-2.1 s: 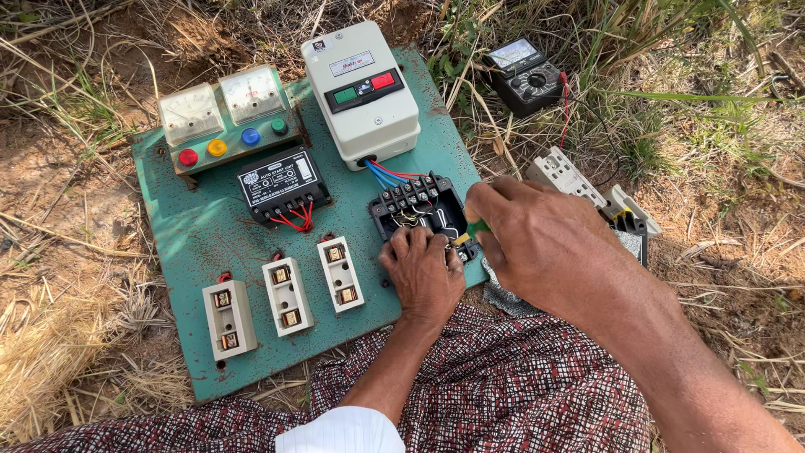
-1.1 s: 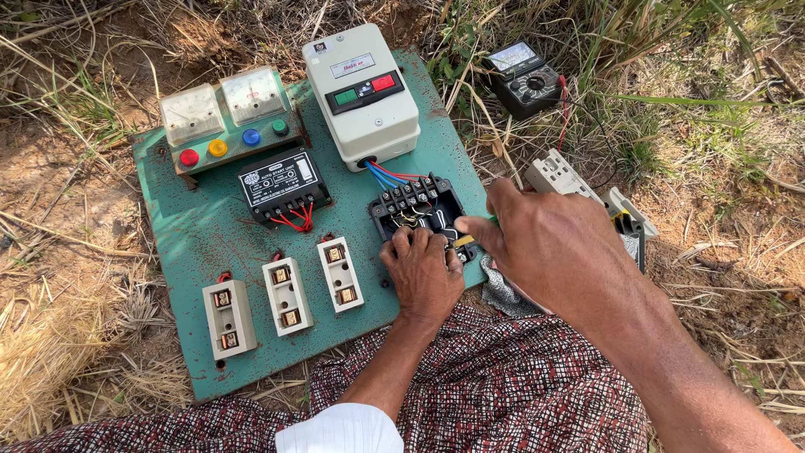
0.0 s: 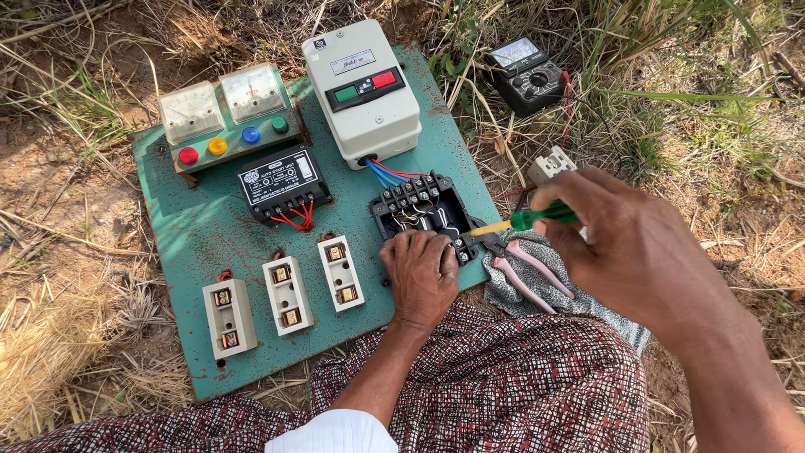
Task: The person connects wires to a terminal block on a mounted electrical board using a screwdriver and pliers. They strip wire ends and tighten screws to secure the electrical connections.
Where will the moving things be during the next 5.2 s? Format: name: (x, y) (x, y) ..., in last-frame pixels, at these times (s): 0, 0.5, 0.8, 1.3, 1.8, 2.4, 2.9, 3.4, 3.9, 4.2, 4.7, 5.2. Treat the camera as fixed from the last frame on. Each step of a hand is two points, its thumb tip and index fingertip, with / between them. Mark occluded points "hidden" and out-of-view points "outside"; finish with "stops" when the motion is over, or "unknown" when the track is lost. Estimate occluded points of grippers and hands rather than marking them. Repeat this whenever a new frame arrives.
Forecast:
green-handled screwdriver with yellow shaft: (518, 221) (516, 239) (506, 252) stops
left hand: (451, 254)/(446, 241) (342, 254)/(342, 245) (344, 262)/(344, 254) (354, 272)/(354, 260) (379, 283)/(382, 260) (378, 291)/(384, 273) (376, 281)/(379, 266) (382, 284)/(388, 262) (382, 275)/(385, 266) (384, 276)/(386, 265) (390, 279)/(390, 271) (390, 283)/(386, 278)
right hand: (544, 225)/(538, 218) (535, 263)/(548, 254) (412, 287)/(415, 275) (397, 284)/(397, 277) (398, 277)/(392, 284) (392, 283)/(391, 285) (401, 276)/(402, 276) (393, 276)/(388, 275) (395, 274)/(391, 279) (400, 273)/(397, 276) (400, 275)/(397, 273) (395, 276)/(392, 271)

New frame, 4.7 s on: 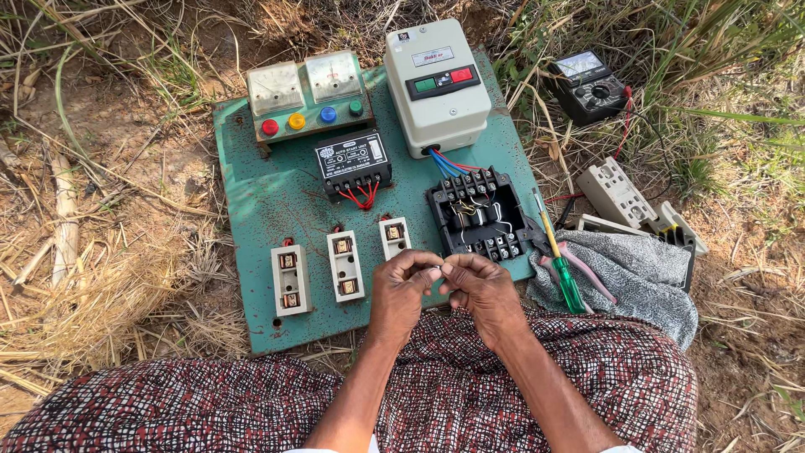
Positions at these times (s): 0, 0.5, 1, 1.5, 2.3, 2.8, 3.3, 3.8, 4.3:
small metal terminal screw: (441, 267) (439, 259) (439, 266) (436, 270) (508, 262) hidden hidden hidden hidden
left hand: (440, 270)/(441, 262) (440, 275)/(437, 269) (437, 273)/(434, 266) (437, 273)/(432, 267) (480, 256)/(485, 247) (480, 244)/(500, 237) (485, 236)/(504, 241) (489, 238)/(500, 237) (492, 232)/(497, 230)
right hand: (449, 267)/(445, 266) (445, 268)/(442, 263) (445, 268)/(442, 263) (442, 273)/(437, 269) (510, 269)/(510, 264) (522, 250)/(521, 244) (527, 247)/(517, 241) (517, 242)/(515, 231) (509, 241)/(515, 243)

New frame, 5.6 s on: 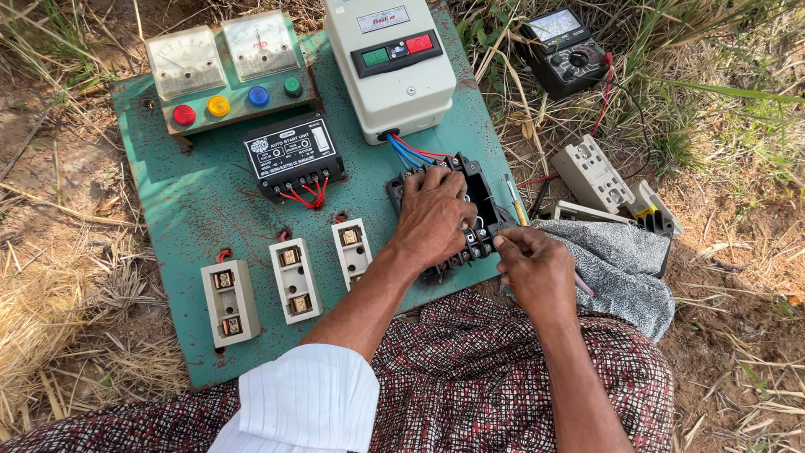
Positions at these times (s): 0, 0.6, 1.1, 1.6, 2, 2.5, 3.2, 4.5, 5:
right hand: (499, 241)/(500, 236) (487, 244)/(490, 234) (482, 242)/(490, 228) (482, 240)/(486, 227) (476, 244)/(483, 225) (475, 242)/(489, 216) (477, 237)/(484, 224) (483, 247)/(491, 238) (482, 247)/(489, 239)

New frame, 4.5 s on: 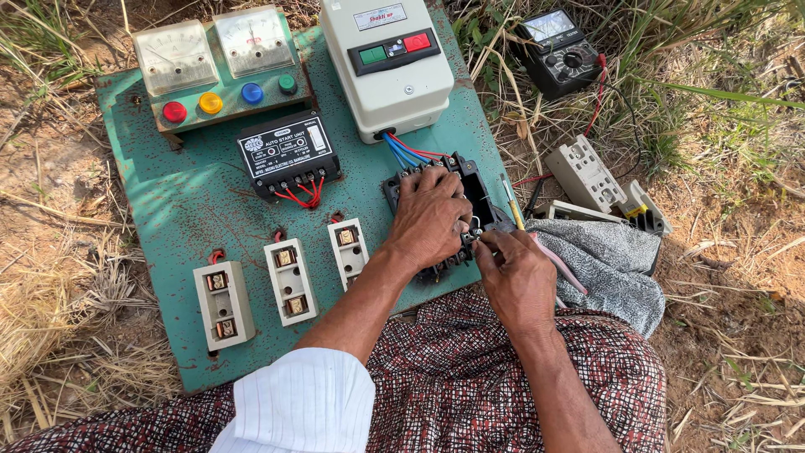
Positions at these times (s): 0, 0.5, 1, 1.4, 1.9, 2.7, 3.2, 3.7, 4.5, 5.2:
green-handled screwdriver with yellow shaft: (519, 220) (519, 220) (519, 220) (519, 220) (519, 220) (519, 220) (519, 220) (519, 220) (519, 220) (537, 252)
right hand: (478, 246)/(486, 238) (477, 246)/(484, 239) (475, 242)/(482, 241) (474, 241)/(482, 237) (478, 243)/(481, 236) (478, 241)/(479, 232) (480, 240)/(479, 227) (477, 243)/(479, 226) (475, 240)/(481, 235) (524, 287)/(551, 290)

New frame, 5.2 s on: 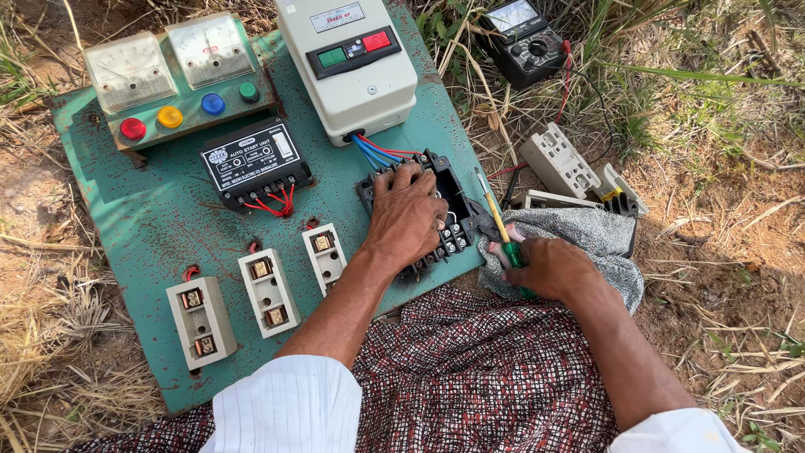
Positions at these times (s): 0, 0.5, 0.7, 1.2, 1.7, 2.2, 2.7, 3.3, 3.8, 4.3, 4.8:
green-handled screwdriver with yellow shaft: (507, 243) (578, 211) (569, 239) (534, 245) (525, 245) (501, 243) (476, 227) (488, 217) (493, 210) (488, 214) (504, 216)
left hand: (430, 228)/(441, 224) (431, 226)/(438, 225) (431, 226)/(437, 226) (426, 223)/(437, 223) (429, 223)/(438, 222) (428, 224)/(437, 224) (430, 225)/(436, 223) (430, 225)/(436, 223) (429, 235)/(440, 226) (444, 239)/(440, 221) (437, 240)/(437, 225)
right hand: (505, 278)/(531, 279) (593, 218)/(608, 202) (589, 228)/(610, 209) (557, 234)/(582, 228) (547, 237)/(573, 230) (506, 239)/(524, 207) (472, 231)/(499, 203) (476, 214)/(487, 179) (476, 204)/(492, 174) (486, 218)/(491, 177) (486, 216)/(496, 181)

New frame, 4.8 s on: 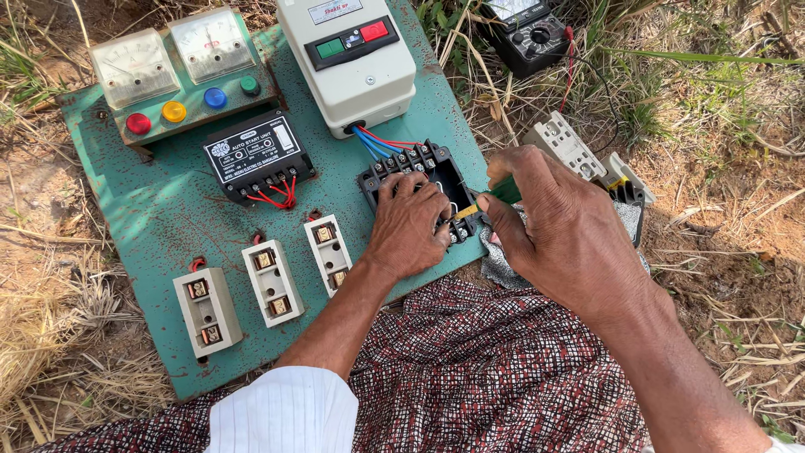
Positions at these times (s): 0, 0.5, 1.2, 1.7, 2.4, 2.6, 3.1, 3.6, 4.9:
green-handled screwdriver with yellow shaft: (491, 198) (487, 200) (490, 204) (485, 205) (487, 208) (493, 204) (498, 206) (493, 207) (552, 215)
left hand: (442, 234)/(442, 219) (447, 233)/(443, 216) (443, 235)/(446, 210) (442, 233)/(440, 218) (452, 243)/(441, 214) (454, 244)/(441, 217) (450, 256)/(440, 218) (449, 255)/(440, 220) (435, 222)/(443, 220)
right hand: (488, 206)/(497, 170) (490, 211)/(493, 166) (492, 205)/(508, 170) (478, 214)/(486, 171) (489, 212)/(497, 170) (481, 208)/(496, 171) (484, 210)/(496, 177) (490, 210)/(496, 175) (562, 198)/(580, 165)

